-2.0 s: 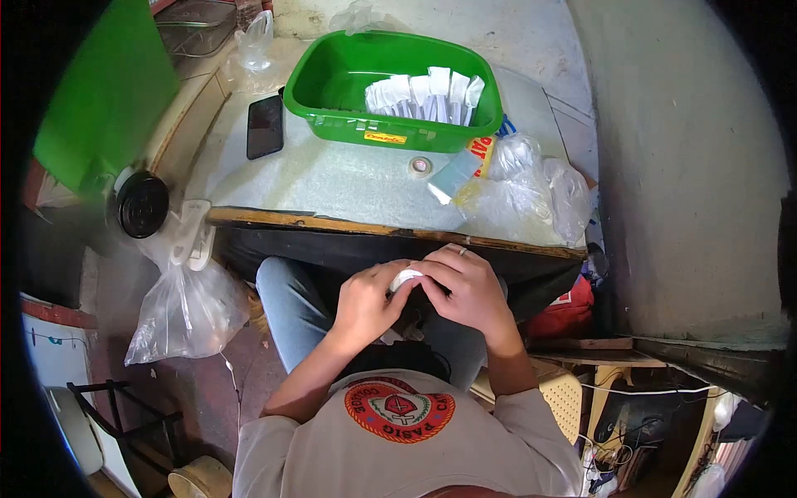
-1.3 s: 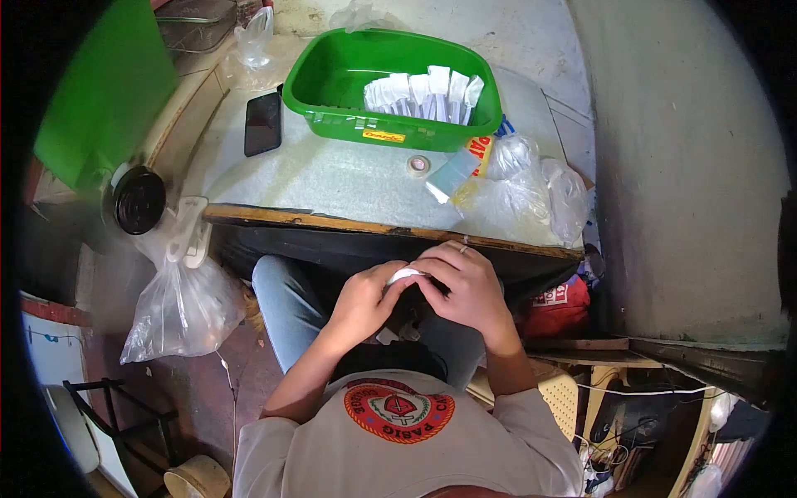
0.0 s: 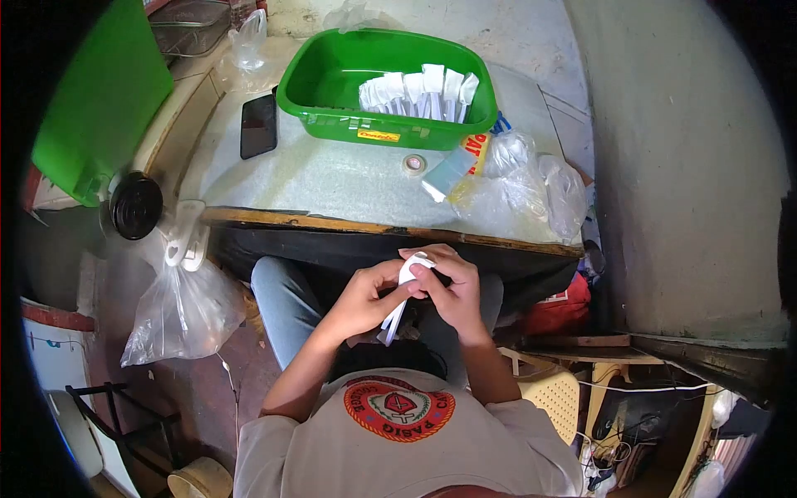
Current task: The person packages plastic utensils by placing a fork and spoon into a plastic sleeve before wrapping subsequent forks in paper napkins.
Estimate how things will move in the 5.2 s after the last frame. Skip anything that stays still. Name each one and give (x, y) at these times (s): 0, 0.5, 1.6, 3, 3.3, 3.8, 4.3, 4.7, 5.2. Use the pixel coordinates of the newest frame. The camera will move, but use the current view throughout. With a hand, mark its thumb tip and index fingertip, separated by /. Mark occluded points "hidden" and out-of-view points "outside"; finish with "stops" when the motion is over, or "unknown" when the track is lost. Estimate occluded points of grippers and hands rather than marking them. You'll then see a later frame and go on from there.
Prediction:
white plastic fork and spoon wrapped in a napkin: (406, 284) (409, 284) (418, 274) (420, 274) (428, 275) (464, 270) (466, 285) (452, 283) (440, 281)
left hand: (415, 284)/(423, 272) (419, 283)/(426, 279) (415, 286)/(421, 281) (417, 291)/(422, 283) (423, 292)/(429, 286) (426, 258)/(424, 237) (437, 205)/(441, 186) (441, 199)/(434, 183) (435, 187)/(423, 176)
right hand: (415, 269)/(410, 258) (420, 269)/(416, 256) (422, 277)/(417, 258) (425, 273)/(420, 257) (432, 274)/(427, 259) (481, 259)/(476, 244) (478, 277)/(473, 265) (465, 275)/(460, 263) (451, 271)/(445, 258)

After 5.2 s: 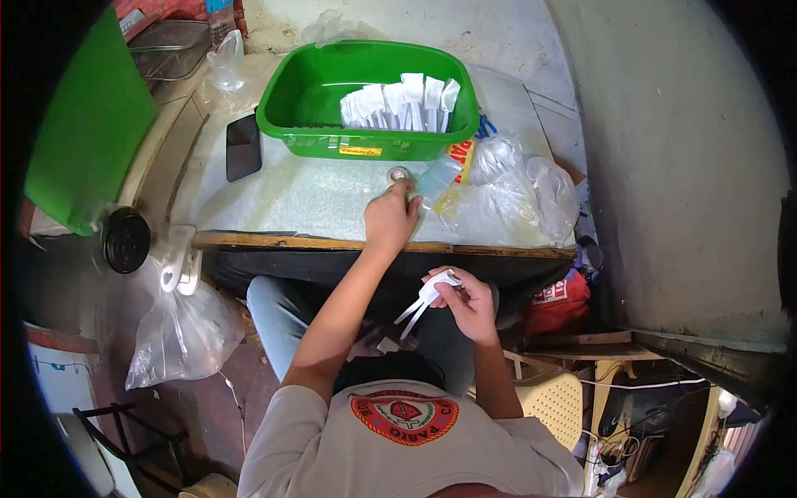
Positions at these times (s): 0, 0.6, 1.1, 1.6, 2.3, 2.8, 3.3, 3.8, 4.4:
white plastic fork and spoon wrapped in a napkin: (428, 295) (425, 298) (435, 229) (431, 221) (479, 196) (518, 176) (544, 238) (466, 335) (485, 298)
clear plastic sleeve: hidden (432, 183) (434, 181) (430, 181) (435, 181) (438, 181) (446, 190) (423, 328) (385, 334)
left hand: (420, 199)/(408, 189) (411, 187)/(408, 183) (417, 185)/(410, 172) (418, 190)/(414, 176) (442, 218)/(442, 198) (440, 218)/(441, 197) (434, 215)/(442, 183) (438, 287)/(442, 275) (409, 289)/(407, 281)
right hand: (439, 285)/(432, 272) (435, 287)/(427, 276) (443, 217)/(443, 201) (438, 207)/(438, 189) (496, 178)/(486, 165) (538, 160)/(528, 143) (572, 225)/(556, 205) (483, 326)/(467, 294) (512, 284)/(491, 266)

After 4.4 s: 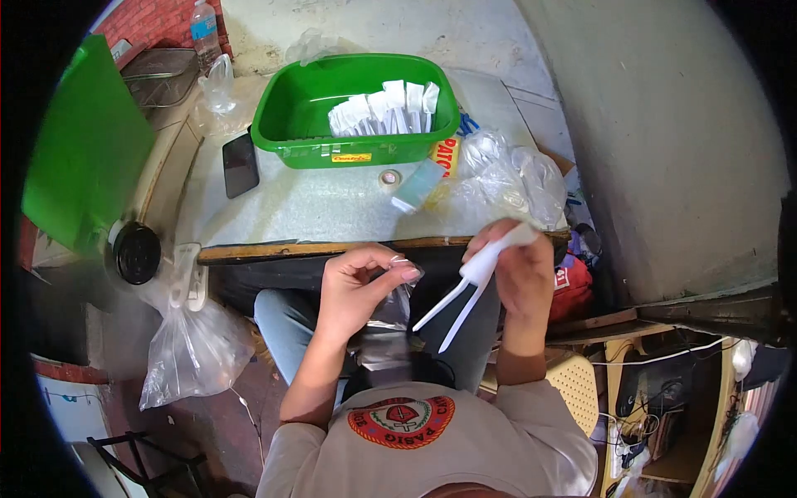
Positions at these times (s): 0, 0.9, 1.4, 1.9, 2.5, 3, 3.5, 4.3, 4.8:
white plastic fork and spoon wrapped in a napkin: (477, 270) (448, 213) (474, 211) (475, 210) (471, 208) (474, 209) (471, 216) (484, 230) (485, 232)
clear plastic sleeve: (389, 319) (411, 323) (437, 327) (427, 327) (431, 308) (429, 328) (421, 332) (423, 328) (436, 319)
left hand: (408, 274)/(405, 267) (414, 296)/(419, 285) (425, 301)/(428, 290) (425, 311)/(434, 292) (432, 303)/(437, 283) (430, 298)/(431, 261) (431, 300)/(433, 264) (431, 301)/(432, 265) (437, 299)/(434, 264)
right hand: (500, 253)/(479, 240) (471, 179)/(451, 172) (506, 174)/(481, 163) (507, 170)/(483, 160) (501, 171)/(478, 162) (507, 173)/(483, 163) (504, 181)/(479, 171) (523, 201)/(499, 188) (522, 204)/(500, 190)

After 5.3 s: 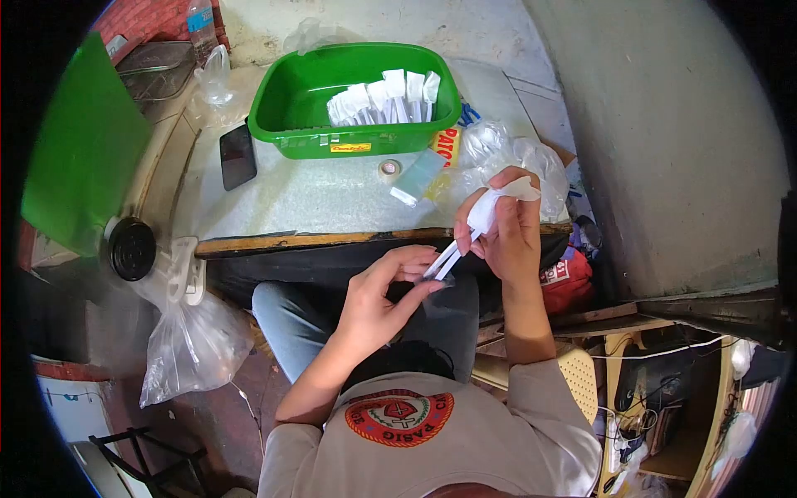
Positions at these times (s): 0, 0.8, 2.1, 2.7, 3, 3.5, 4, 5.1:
white plastic fork and spoon wrapped in a napkin: (478, 222) (454, 221) (438, 230) stops
clear plastic sleeve: (432, 303) (423, 286) (406, 291) (395, 276) (406, 285) (406, 292) (397, 290) (392, 266)
left hand: (432, 285)/(428, 249) (433, 266)/(417, 230) (427, 255)/(412, 217) (423, 256)/(403, 217) (425, 253)/(406, 213) (425, 256)/(408, 217) (422, 253)/(405, 215) (417, 245)/(402, 229)
right hand: (515, 193)/(494, 178) (475, 200)/(466, 185) (463, 217)/(459, 201) (457, 226)/(456, 206) (454, 226)/(457, 206) (451, 227)/(455, 212) (451, 226)/(453, 211) (457, 225)/(460, 210)

